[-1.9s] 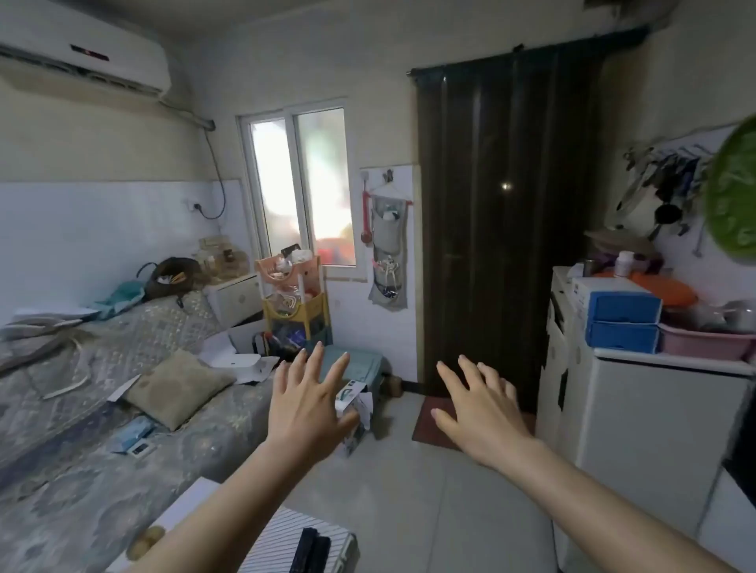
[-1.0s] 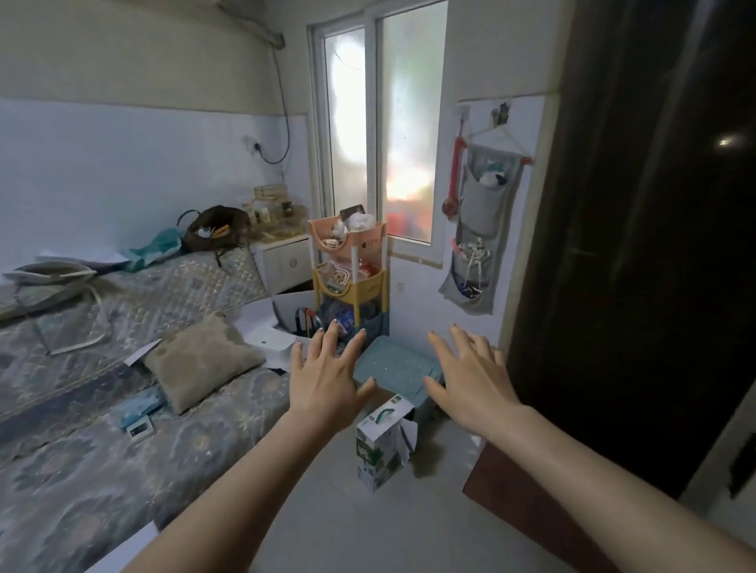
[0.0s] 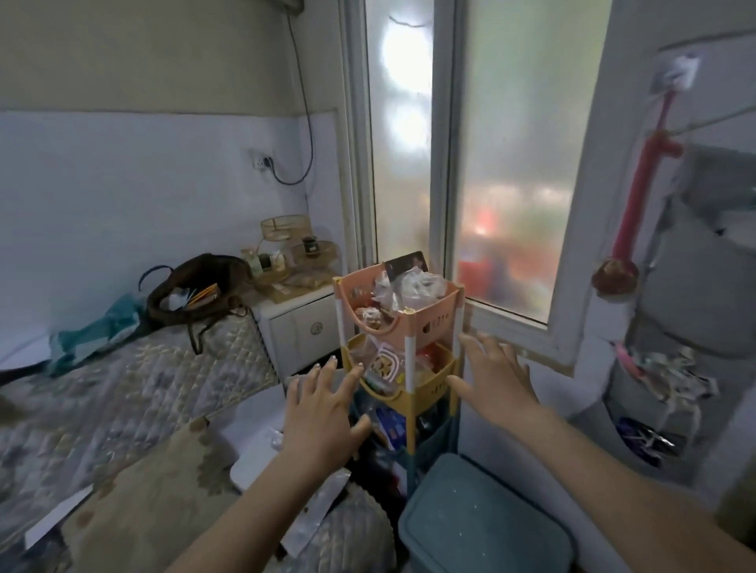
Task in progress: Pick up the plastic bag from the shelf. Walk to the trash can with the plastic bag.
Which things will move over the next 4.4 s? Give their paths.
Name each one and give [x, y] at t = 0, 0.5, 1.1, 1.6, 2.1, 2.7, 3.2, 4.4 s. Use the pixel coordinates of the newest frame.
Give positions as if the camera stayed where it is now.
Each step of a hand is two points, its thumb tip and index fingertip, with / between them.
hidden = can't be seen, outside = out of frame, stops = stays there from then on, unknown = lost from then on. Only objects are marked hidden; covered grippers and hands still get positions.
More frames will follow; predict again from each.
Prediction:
clear plastic bag: [417, 288] [417, 288] [417, 288] [420, 288] [427, 275] [588, 520] hidden hidden
left hand: [370, 408]/[358, 356] [381, 305]/[383, 278] [412, 299]/[409, 268] [419, 282]/[414, 277] [421, 275]/[428, 261] [586, 526]/[734, 494] unknown
right hand: [447, 373]/[458, 329] [424, 308]/[440, 284] [415, 295]/[428, 267] [429, 279]/[433, 274] [443, 268]/[442, 260] outside unknown

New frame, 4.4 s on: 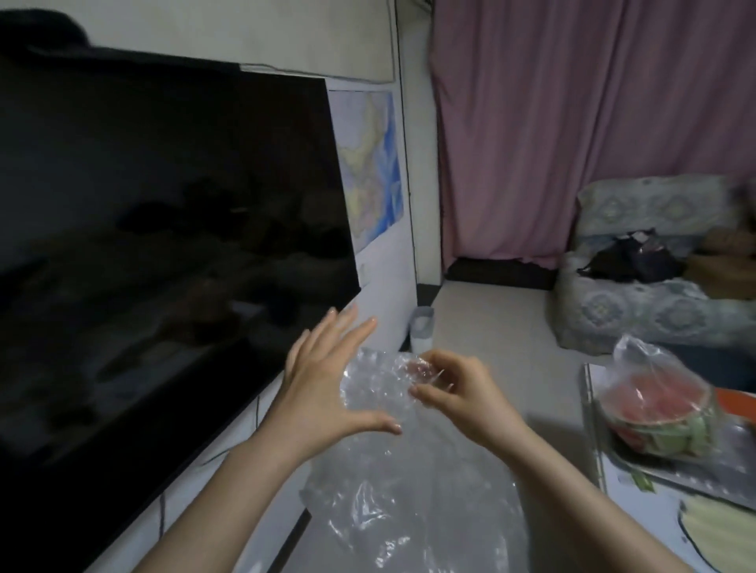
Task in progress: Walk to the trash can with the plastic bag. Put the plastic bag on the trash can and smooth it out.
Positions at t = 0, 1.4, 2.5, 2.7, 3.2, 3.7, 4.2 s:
clear plastic bag: [413, 473] [487, 205] [436, 195] [438, 197] [436, 210] [427, 251] [428, 276]
left hand: [407, 429]/[376, 308] [489, 189]/[481, 170] [426, 189]/[424, 189] [436, 191]/[425, 187] [426, 211]/[426, 211] [412, 246]/[410, 247] [409, 283]/[411, 279]
right hand: [407, 389]/[409, 375] [488, 189]/[489, 188] [434, 182]/[433, 179] [428, 185]/[428, 184] [431, 192]/[422, 191] [420, 242]/[420, 242] [416, 263]/[418, 263]

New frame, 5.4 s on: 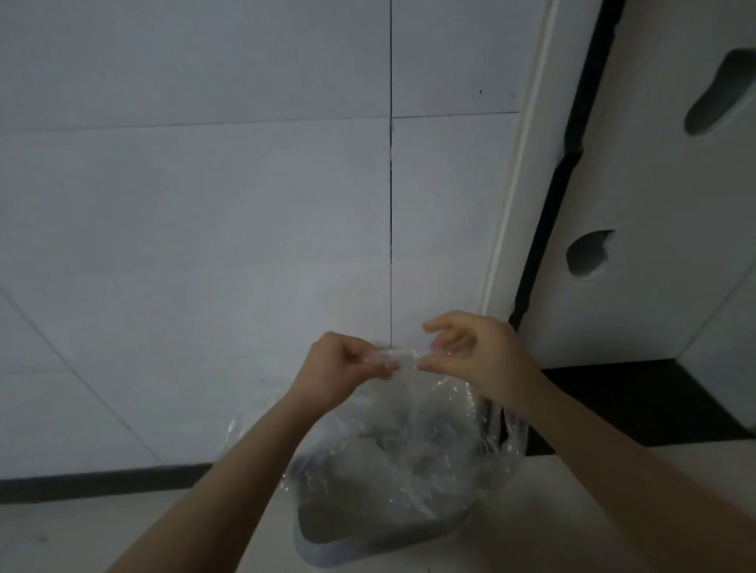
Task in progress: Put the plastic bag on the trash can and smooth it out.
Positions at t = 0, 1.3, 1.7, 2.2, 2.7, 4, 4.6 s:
clear plastic bag: [396, 443] [374, 480] [376, 481] [374, 483] [378, 495] [381, 489] [378, 485]
left hand: [399, 363]/[391, 371] [288, 478]/[297, 437] [321, 495]/[325, 464] [343, 473]/[334, 448] [339, 467]/[327, 430] [352, 511]/[356, 489] [341, 515]/[352, 459]
right hand: [414, 363]/[422, 327] [441, 447]/[448, 431] [426, 455]/[437, 429] [404, 517]/[392, 427] [399, 473]/[396, 414] [410, 506]/[403, 475] [388, 497]/[382, 457]

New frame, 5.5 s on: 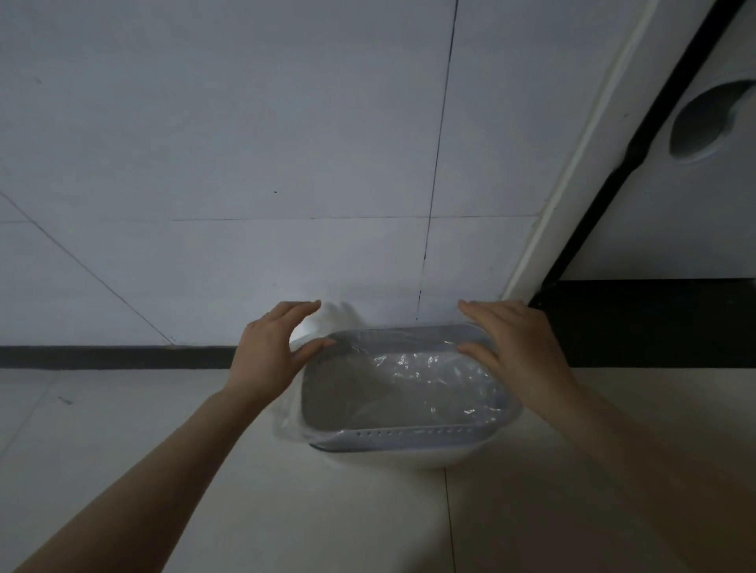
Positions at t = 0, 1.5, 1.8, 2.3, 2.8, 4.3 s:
clear plastic bag: [404, 388] [404, 380] [398, 383] [389, 398] [388, 398] [409, 394]
left hand: [330, 339]/[318, 305] [292, 343]/[296, 326] [292, 370]/[286, 364] [283, 409]/[294, 411] [275, 420]/[266, 396] [342, 455]/[328, 345]
right hand: [458, 353]/[462, 310] [478, 322]/[478, 308] [340, 440]/[342, 386] [322, 448]/[331, 468] [321, 477]/[317, 470] [505, 458]/[505, 455]

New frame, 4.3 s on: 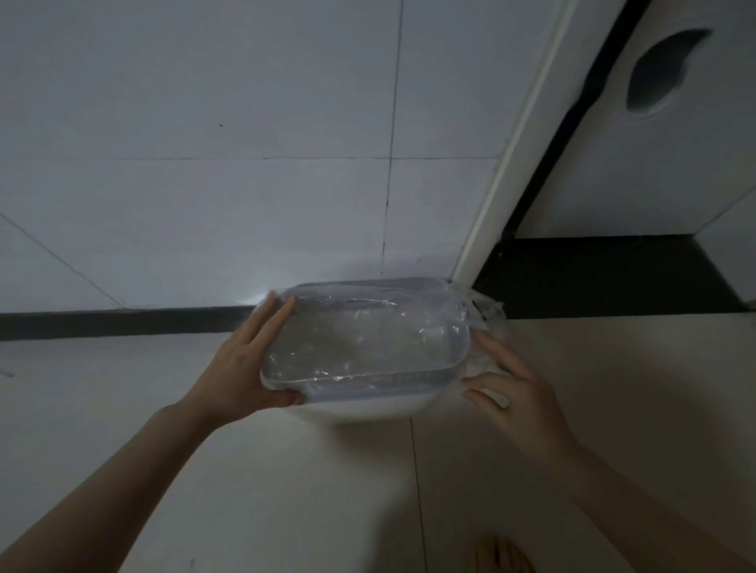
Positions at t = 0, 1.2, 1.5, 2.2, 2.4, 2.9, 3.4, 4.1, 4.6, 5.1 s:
clear plastic bag: [372, 340] [371, 333] [375, 333] [376, 337] [367, 354] [352, 353] [338, 368] [348, 362] [355, 363] [339, 366]
left hand: [307, 401]/[289, 295] [302, 336]/[293, 275] [389, 264]/[387, 260] [388, 266]/[375, 273] [381, 276]/[372, 277] [334, 271]/[333, 269] [267, 324]/[285, 311] [305, 355]/[293, 292] [293, 320]/[300, 294] [287, 354]/[279, 295]
right hand: [464, 396]/[464, 392] [444, 309]/[440, 264] [462, 275]/[461, 262] [449, 278]/[445, 286] [448, 294]/[444, 301] [384, 295]/[379, 284] [337, 345]/[341, 286] [397, 314]/[385, 279] [408, 305]/[408, 291] [392, 366]/[395, 281]

